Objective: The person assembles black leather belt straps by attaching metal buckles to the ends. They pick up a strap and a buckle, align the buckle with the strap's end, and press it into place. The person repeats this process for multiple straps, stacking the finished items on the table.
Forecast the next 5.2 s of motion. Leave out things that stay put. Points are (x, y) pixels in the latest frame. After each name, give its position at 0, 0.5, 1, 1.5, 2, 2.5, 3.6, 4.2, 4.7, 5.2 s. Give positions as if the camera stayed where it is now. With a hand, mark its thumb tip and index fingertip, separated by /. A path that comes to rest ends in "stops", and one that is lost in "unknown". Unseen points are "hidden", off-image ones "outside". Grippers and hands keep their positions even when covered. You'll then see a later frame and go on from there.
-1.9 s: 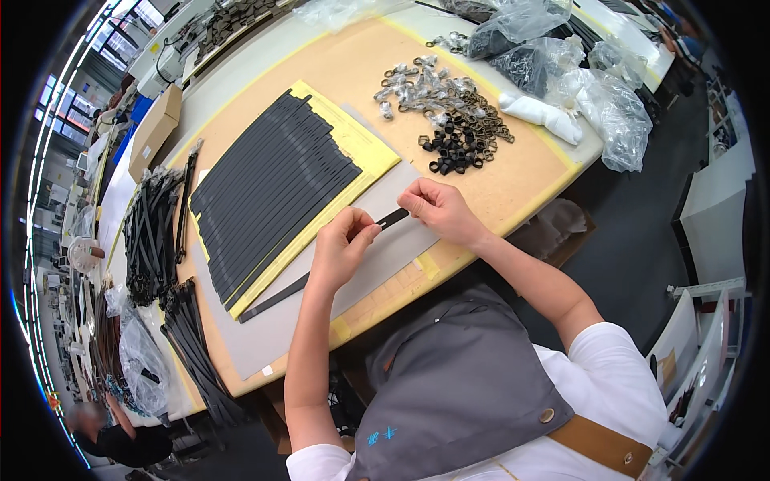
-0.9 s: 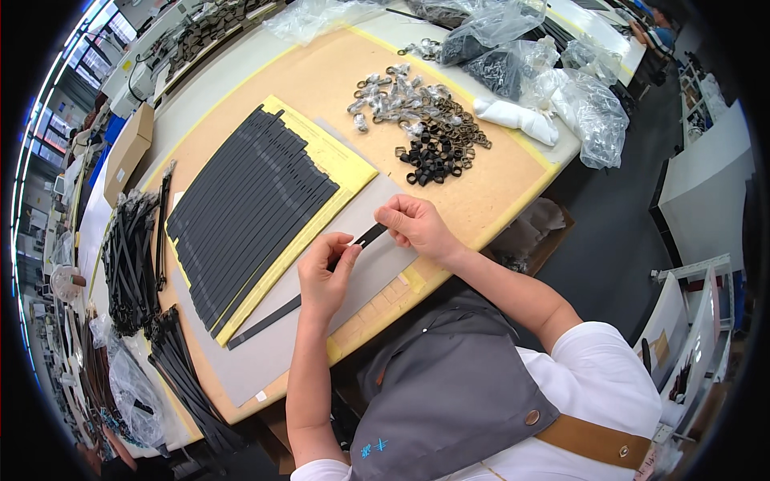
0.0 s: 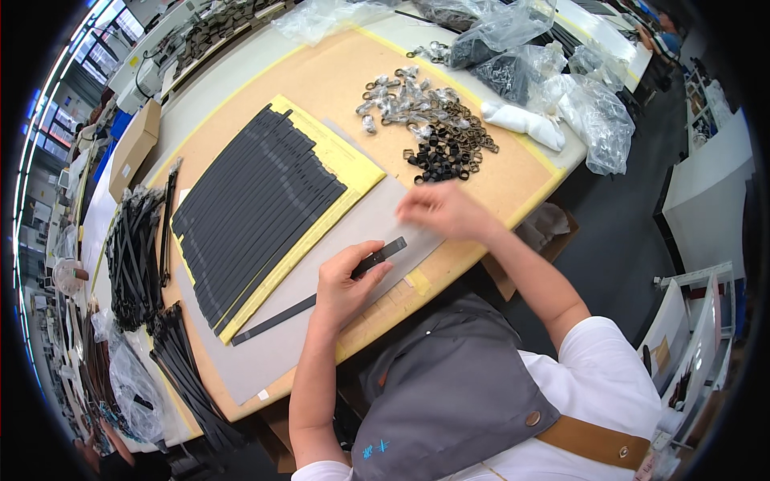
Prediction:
bronze metal buckle: hidden hidden (490, 179) (473, 217) (476, 213) (479, 216) (421, 270) (389, 273) stops
left hand: (388, 264)/(379, 244) (377, 265)/(370, 255) (375, 268)/(368, 258) (373, 268)/(367, 257) (375, 267)/(371, 257) (378, 273)/(371, 263) (391, 285)/(387, 275) (390, 281)/(384, 270) (389, 279)/(379, 272) (393, 275)/(381, 264)
right hand: (406, 205)/(409, 204) (480, 158)/(483, 153) (495, 183)/(495, 182) (485, 209)/(487, 206) (483, 219)/(483, 211) (486, 220)/(485, 213) (423, 272)/(425, 263) (397, 273)/(399, 268) (402, 269)/(401, 260) (388, 265)/(392, 255)

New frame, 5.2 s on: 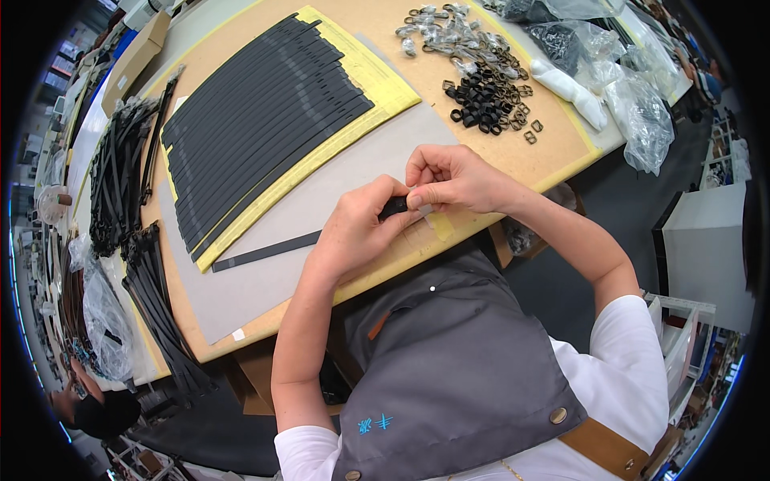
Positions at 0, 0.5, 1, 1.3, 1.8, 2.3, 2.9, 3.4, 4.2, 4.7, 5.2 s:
black leather strap: (276, 174) (276, 174) (276, 174) (276, 174) (276, 174) (276, 174) (276, 174) (276, 174) (269, 176) (283, 177) (292, 200)
bronze metal buckle: (407, 202) (420, 183) (423, 193) hidden hidden hidden hidden hidden (400, 175) (404, 182) (416, 196)
left hand: (413, 212)/(402, 197) (403, 204)/(393, 188) (409, 211)/(406, 194) (407, 211)/(396, 194) (404, 212)/(394, 202) (406, 214)/(396, 203) (409, 216)/(402, 203) (401, 223)/(405, 195) (357, 218)/(353, 208) (358, 217)/(354, 209) (362, 198)/(358, 176)
right hand: (412, 199)/(417, 188) (453, 157)/(432, 160) (406, 203)/(408, 201) (413, 194)/(415, 203) (412, 198)/(418, 205) (413, 200)/(418, 206) (413, 204)/(417, 209) (405, 214)/(415, 216) (362, 135)/(370, 125) (372, 131)/(376, 120) (373, 180)/(377, 176)

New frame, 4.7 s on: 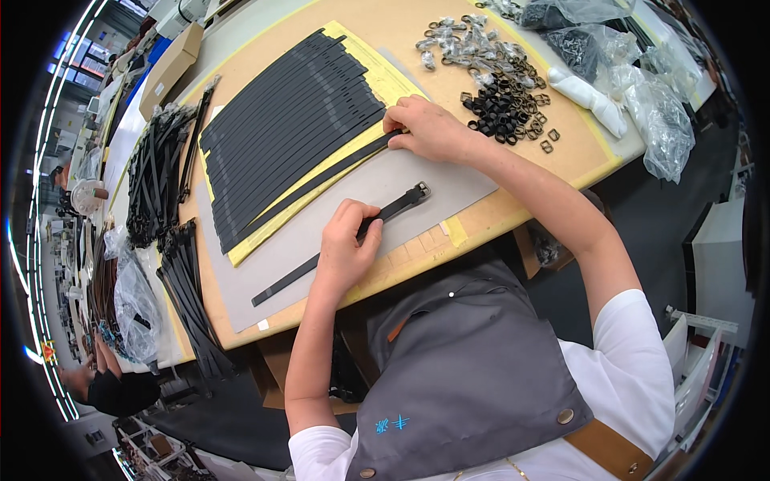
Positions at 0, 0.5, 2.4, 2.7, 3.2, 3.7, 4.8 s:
black leather strap: (313, 183) (320, 205) (330, 220) (331, 221) (331, 223) (330, 224) (325, 230)
bronze metal buckle: (422, 190) (432, 204) stops
bronze metal buckle: (546, 147) (546, 147) (533, 166) (536, 167) (533, 166) (507, 178) (401, 199)
left hand: (378, 222)/(375, 215) (382, 205)/(378, 184) (406, 195)/(399, 180) (405, 195)/(398, 182) (406, 196)/(398, 184) (409, 199)/(401, 186) (411, 205)/(401, 196)
right hand: (394, 142)/(398, 132) (392, 188)/(397, 184) (540, 166)/(539, 160) (546, 166)/(548, 163) (536, 165)/(545, 166) (508, 167)/(513, 169) (415, 199)/(411, 188)

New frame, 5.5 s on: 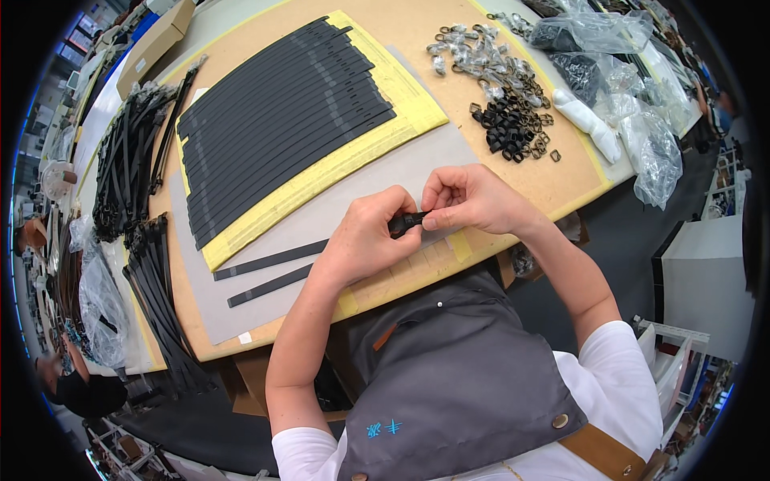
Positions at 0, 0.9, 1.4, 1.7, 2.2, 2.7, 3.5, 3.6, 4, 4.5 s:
bronze metal buckle: (411, 220) (409, 216) (414, 205) (416, 197) (425, 207) hidden hidden hidden hidden hidden
left hand: (413, 229)/(405, 220) (414, 223)/(404, 214) (417, 219)/(406, 202) (407, 215)/(399, 199) (410, 226)/(408, 209) (408, 223)/(400, 209) (408, 223)/(401, 210) (408, 223)/(401, 210) (411, 224)/(406, 208) (413, 227)/(407, 215)
right hand: (427, 225)/(428, 210) (418, 214)/(420, 204) (418, 202)/(424, 190) (447, 177)/(435, 175) (407, 222)/(408, 215) (419, 208)/(423, 214) (417, 210)/(422, 214) (416, 210)/(423, 214) (416, 209)/(424, 212) (419, 215)/(423, 218)

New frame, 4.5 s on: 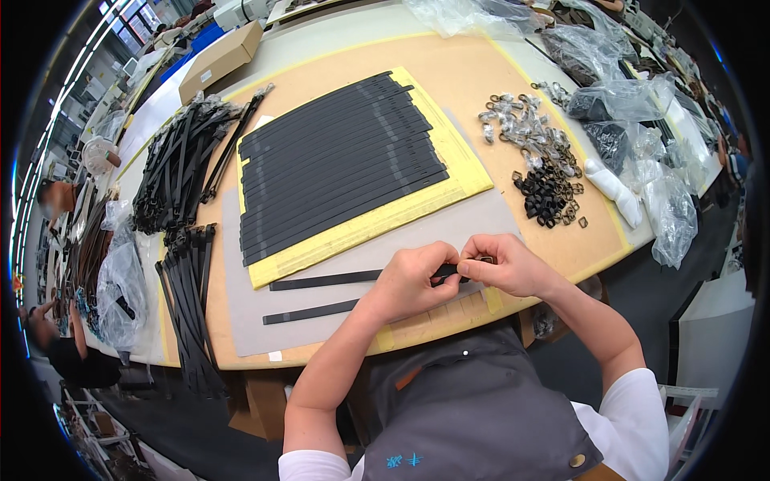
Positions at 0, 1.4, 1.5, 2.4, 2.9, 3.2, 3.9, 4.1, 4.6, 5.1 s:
left hand: (455, 278)/(451, 266) (416, 258)/(430, 246) (415, 254)/(428, 244) (423, 253)/(437, 237) (432, 263)/(431, 257) (434, 259)/(432, 261) (434, 265)/(431, 267) (433, 259)/(431, 264) (448, 262)/(440, 262) (434, 242)/(427, 248)
right hand: (462, 267)/(464, 271) (531, 287)/(520, 282) (593, 418)/(567, 400) outside/(620, 469) (465, 249)/(459, 240) (453, 263)/(451, 266) (456, 266)/(453, 265) (456, 268)/(452, 266) (461, 262)/(458, 264) (466, 254)/(465, 262)

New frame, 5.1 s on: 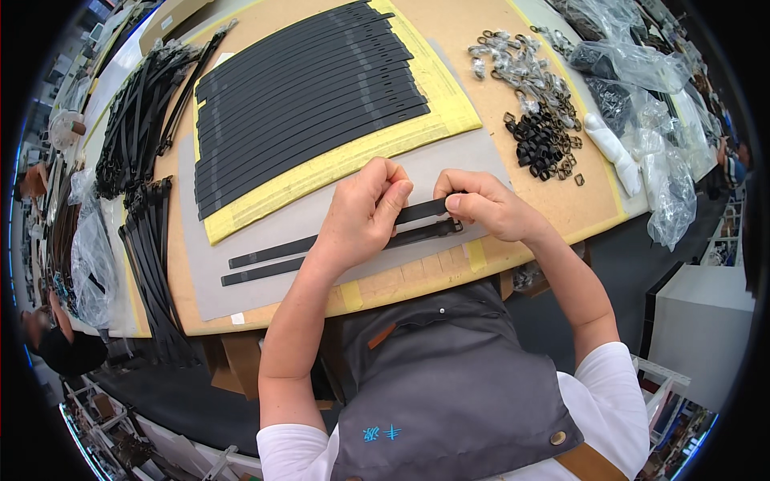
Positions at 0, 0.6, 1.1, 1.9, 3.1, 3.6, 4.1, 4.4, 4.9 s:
black leather strap: (349, 231) (340, 238) (341, 253) stops
black leather strap: (309, 153) (309, 156) (315, 187) (329, 212) (332, 222) stops
bronze metal buckle: (458, 201) (455, 224) stops
bronze metal buckle: (509, 118) (509, 118) (509, 118) (509, 118) (516, 113) (497, 122) (486, 167) (472, 179) (458, 201)
small black keeper loop: hidden hidden hidden (462, 166) (398, 196) (390, 193) (387, 195) (385, 195) (395, 207)
left hand: (410, 187)/(401, 194) (414, 221)/(396, 221) (405, 180)/(403, 168) (418, 190)/(410, 171) (429, 201)/(424, 175) (415, 197)/(406, 183) (413, 195)/(405, 181) (412, 194)/(405, 181) (422, 212)/(414, 202)
right hand: (448, 203)/(445, 212) (415, 126)/(420, 115) (417, 177)/(417, 169) (472, 160)/(457, 155) (513, 104)/(521, 108) (502, 121)/(507, 120) (488, 147)/(487, 155) (480, 163)/(476, 168) (463, 191)/(462, 195)

